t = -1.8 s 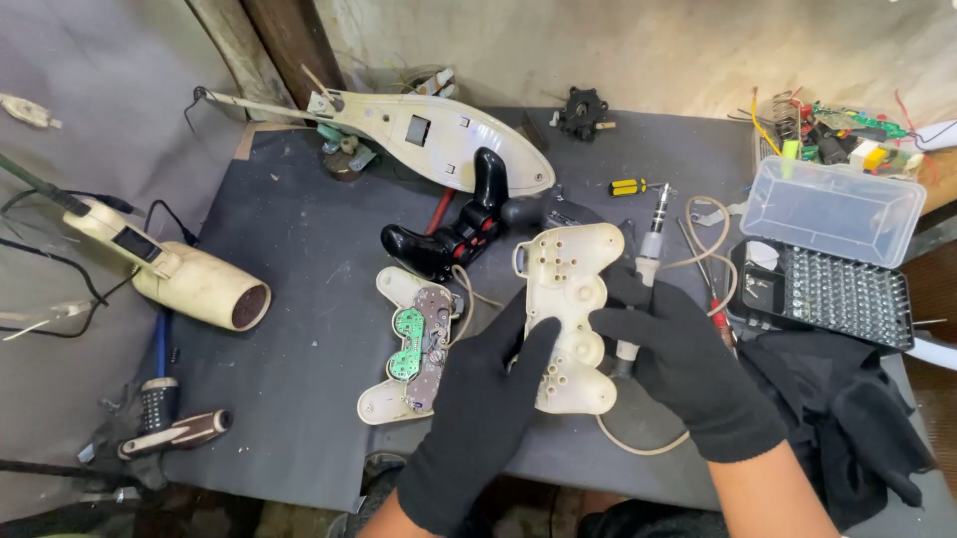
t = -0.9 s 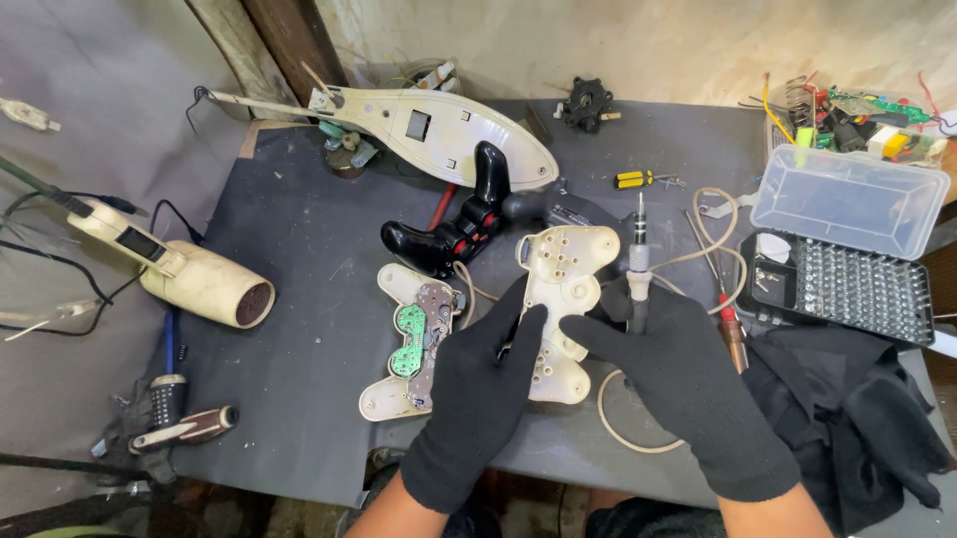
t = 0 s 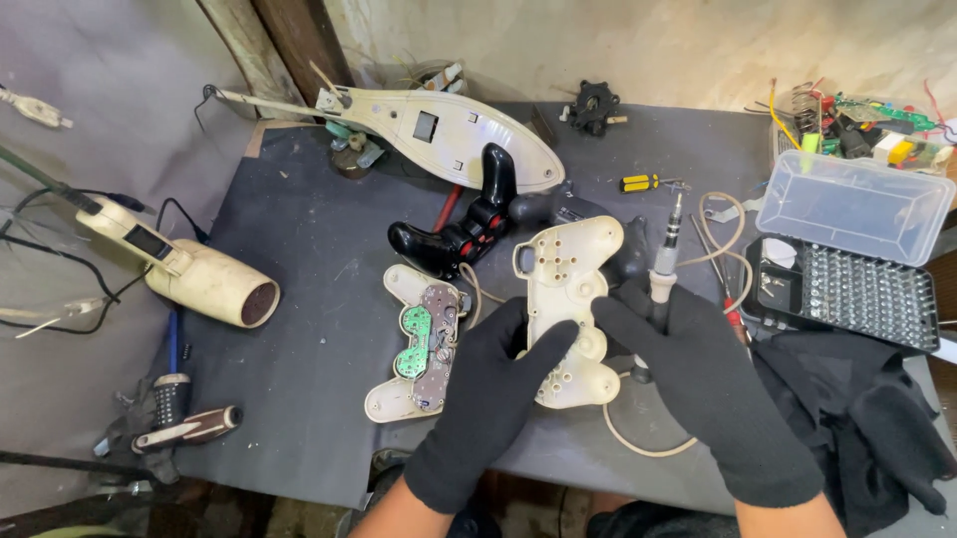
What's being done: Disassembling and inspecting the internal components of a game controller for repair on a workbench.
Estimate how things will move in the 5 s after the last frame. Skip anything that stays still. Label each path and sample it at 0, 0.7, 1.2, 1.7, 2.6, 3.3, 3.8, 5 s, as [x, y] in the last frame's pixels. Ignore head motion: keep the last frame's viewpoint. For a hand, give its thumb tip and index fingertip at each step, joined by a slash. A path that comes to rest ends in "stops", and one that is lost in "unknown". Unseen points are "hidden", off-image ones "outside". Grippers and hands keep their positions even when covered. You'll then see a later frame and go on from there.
cream controller shell half: [568, 311] [544, 302] [546, 301] [558, 304] [570, 322] [567, 320] [558, 314] [565, 326]
gray precision screwdriver: [662, 278] [711, 294] [728, 310] [665, 306] [733, 275] [638, 292] [706, 292] [665, 311]
small gray button piece: hidden [502, 261] [506, 268] [525, 268] [570, 313] [568, 311] hidden [558, 308]
left hand: [569, 329]/[572, 320] [545, 321]/[552, 306] [540, 319]/[555, 310] [553, 324]/[564, 317] [551, 313]/[567, 328] [569, 315]/[575, 325] [545, 304]/[537, 348] [550, 314]/[545, 354]
right hand: [599, 308]/[655, 339] [658, 290]/[647, 292] [673, 290]/[658, 296] [602, 310]/[606, 314] [700, 263]/[669, 311] [586, 308]/[619, 332] [692, 278]/[621, 314] [605, 312]/[600, 335]

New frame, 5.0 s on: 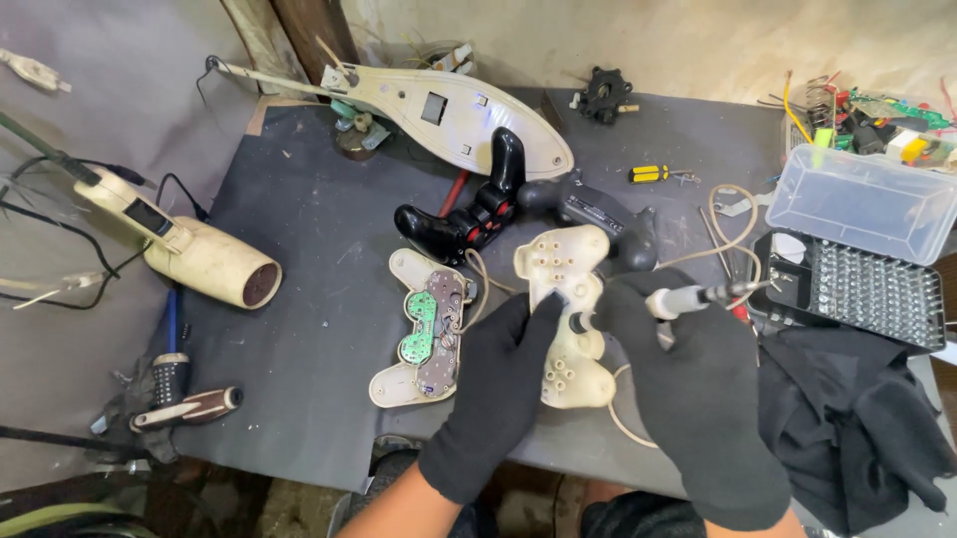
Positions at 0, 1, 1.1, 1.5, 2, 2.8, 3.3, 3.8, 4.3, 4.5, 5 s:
cream controller shell half: [570, 315] [582, 309] [582, 306] [596, 303] [648, 270] [573, 293] [517, 312] [511, 337] [553, 295] [554, 289] [561, 301]
gray precision screwdriver: [673, 302] [675, 283] [673, 285] [687, 285] [722, 281] [680, 299] [668, 305] [641, 347] [650, 335] [645, 332] [632, 334]
small gray button piece: [562, 297] [574, 286] [572, 286] [580, 300] [583, 281] [583, 281] [583, 281] hidden hidden hidden hidden
left hand: [555, 303]/[549, 344] [565, 294]/[571, 324] [562, 294]/[552, 339] [572, 299]/[561, 296] [569, 314]/[581, 304] [517, 281]/[518, 238] [528, 281]/[544, 310] [511, 318]/[523, 338] [540, 311]/[542, 229] [545, 297]/[547, 229] [564, 314]/[564, 265]
right hand: [612, 302]/[605, 325] [600, 323]/[646, 359] [598, 322]/[651, 353] [611, 315]/[647, 347] [668, 298]/[695, 332] [599, 315]/[623, 361] [600, 315]/[555, 350] [632, 348]/[623, 404] [666, 339]/[690, 389] [658, 336]/[657, 377] [642, 340]/[636, 387]

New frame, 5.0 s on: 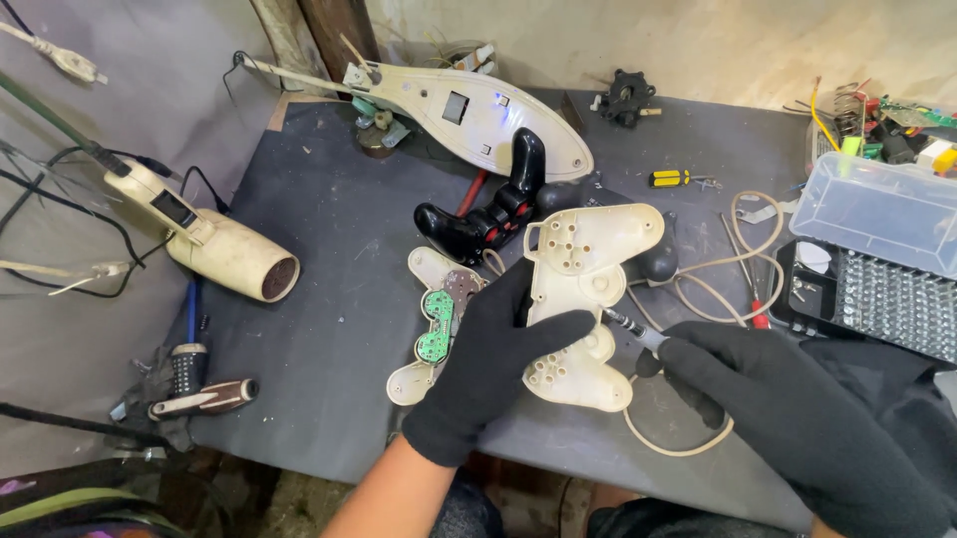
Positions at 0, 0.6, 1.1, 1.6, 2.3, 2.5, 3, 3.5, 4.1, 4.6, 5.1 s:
cream controller shell half: [583, 303] [573, 312] [572, 307] [583, 304] [584, 304] [585, 313] [597, 326] [586, 318] [566, 325] [568, 333] [566, 324]
gray precision screwdriver: [652, 339] [649, 344] [656, 332] [690, 304] [659, 324] [661, 321] [659, 321] stops
left hand: [587, 316]/[587, 268] [560, 330]/[585, 276] [582, 347]/[585, 280] [605, 348]/[593, 260] [598, 344]/[572, 250] [602, 348]/[575, 253] [619, 348]/[575, 259] [603, 348]/[572, 255] [594, 360]/[560, 268] [598, 357]/[573, 281] [593, 358]/[576, 271]
right hand: [663, 346]/[655, 393] [661, 351]/[645, 390] [668, 337]/[691, 400] [676, 315]/[696, 387] [620, 340]/[643, 396] [623, 329]/[637, 383] [628, 333]/[654, 390] [624, 336]/[649, 395] [622, 334]/[639, 395] [620, 335]/[653, 408] [615, 335]/[637, 400]

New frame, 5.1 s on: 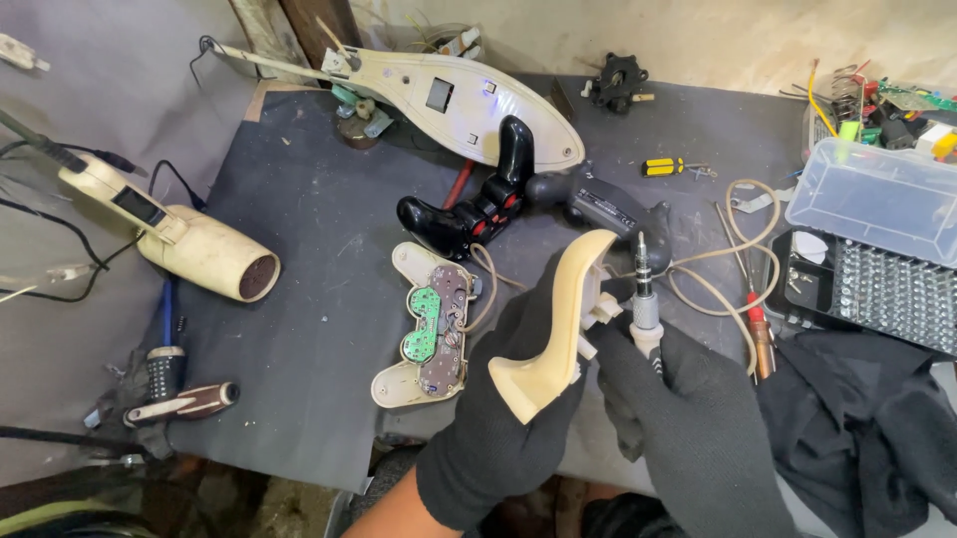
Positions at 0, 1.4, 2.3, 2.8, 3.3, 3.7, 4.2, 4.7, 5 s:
cream controller shell half: [556, 326] [557, 347] [618, 364] [614, 368] [612, 339] [528, 274] [531, 288] [572, 286] [577, 266]
gray precision screwdriver: [646, 323] [668, 336] hidden hidden [644, 282] [687, 312] [658, 317] [686, 346] [697, 331]
left hand: [585, 361]/[566, 270] [580, 349]/[591, 294] [557, 394]/[569, 349] [591, 365]/[557, 380] [552, 359]/[576, 327] [545, 295]/[545, 290] [559, 294]/[563, 271] [551, 294]/[502, 351] [566, 294]/[561, 275]
right hand: [607, 335]/[631, 402] [619, 334]/[617, 375] unknown

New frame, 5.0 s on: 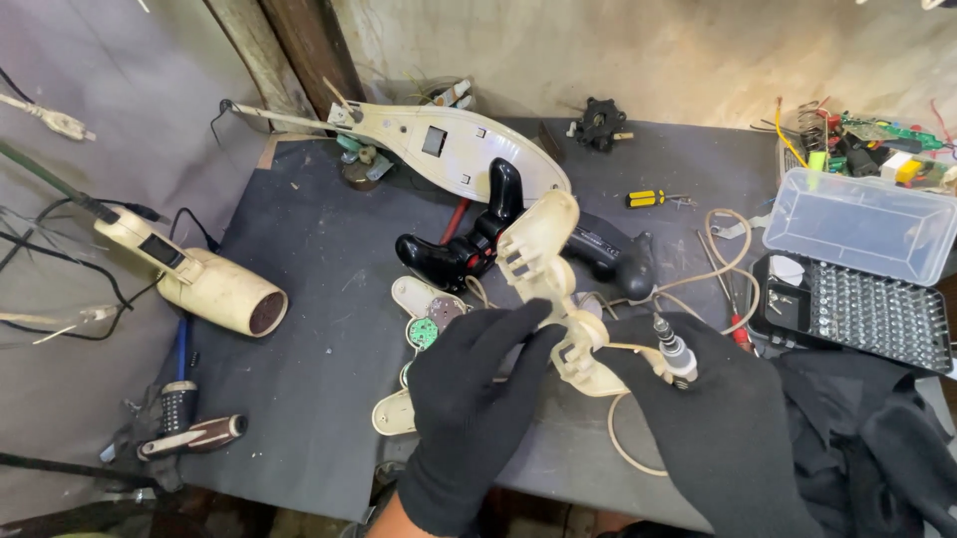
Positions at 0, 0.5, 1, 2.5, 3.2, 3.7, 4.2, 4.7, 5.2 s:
cream controller shell half: [559, 299] [559, 301] [556, 305] [566, 316] [566, 317] [562, 319] stops
gray precision screwdriver: [676, 357] [676, 360] [684, 356] [694, 349] [694, 350] [691, 363] [687, 374] [686, 378] [663, 386]
left hand: [548, 325]/[542, 308] [551, 328]/[552, 325] [541, 327]/[548, 325] [527, 323]/[539, 316] [546, 328]/[549, 328] [545, 329]/[547, 336] [536, 331]/[538, 336] [533, 331]/[538, 335] [535, 330]/[542, 324]
right hand: [612, 355]/[611, 331] [603, 360]/[599, 336] [600, 363]/[599, 340] [603, 356]/[601, 335] [604, 359]/[600, 334] [598, 366]/[595, 347] [594, 369]/[590, 350] [595, 369]/[591, 351] [587, 369]/[589, 345]

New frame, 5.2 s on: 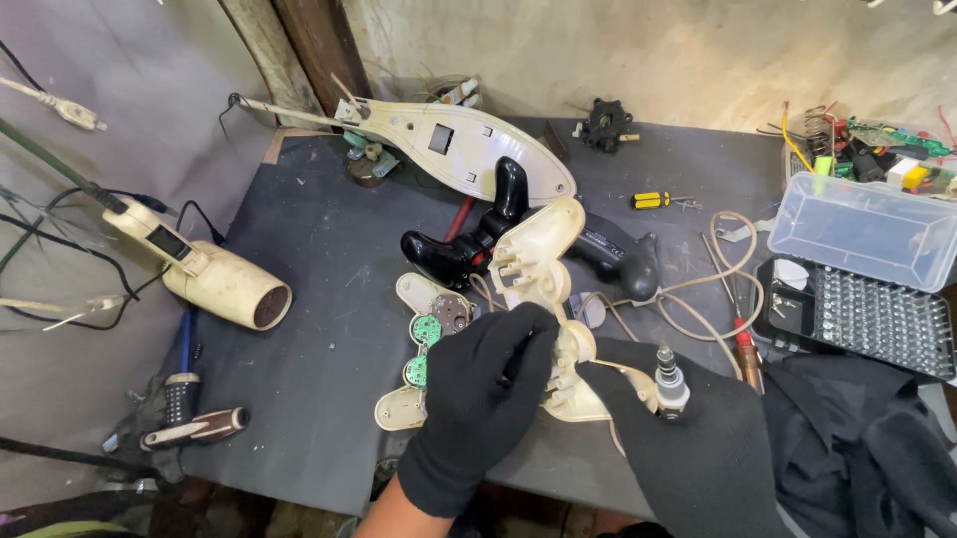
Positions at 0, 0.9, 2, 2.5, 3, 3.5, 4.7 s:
cream controller shell half: [565, 315] [566, 307] [544, 311] [511, 303] [526, 301] [558, 307] [564, 300]
gray precision screwdriver: [671, 389] [661, 382] [636, 365] [628, 355] [626, 369] [664, 436] [664, 436]
black cloth: [855, 439] [855, 439] [855, 439] [855, 439] [855, 439] [834, 432] [867, 363]
left hand: [542, 330]/[549, 324] [546, 325]/[552, 325] [553, 308]/[546, 280] [513, 294]/[491, 253] [536, 298]/[495, 244] [576, 311]/[502, 234] [587, 321]/[499, 237]
right hand: [594, 371]/[595, 346] [594, 358]/[592, 338] [573, 361]/[574, 335] [624, 365]/[611, 336] [638, 368]/[640, 334] [804, 430]/[794, 381] [947, 384]/outside

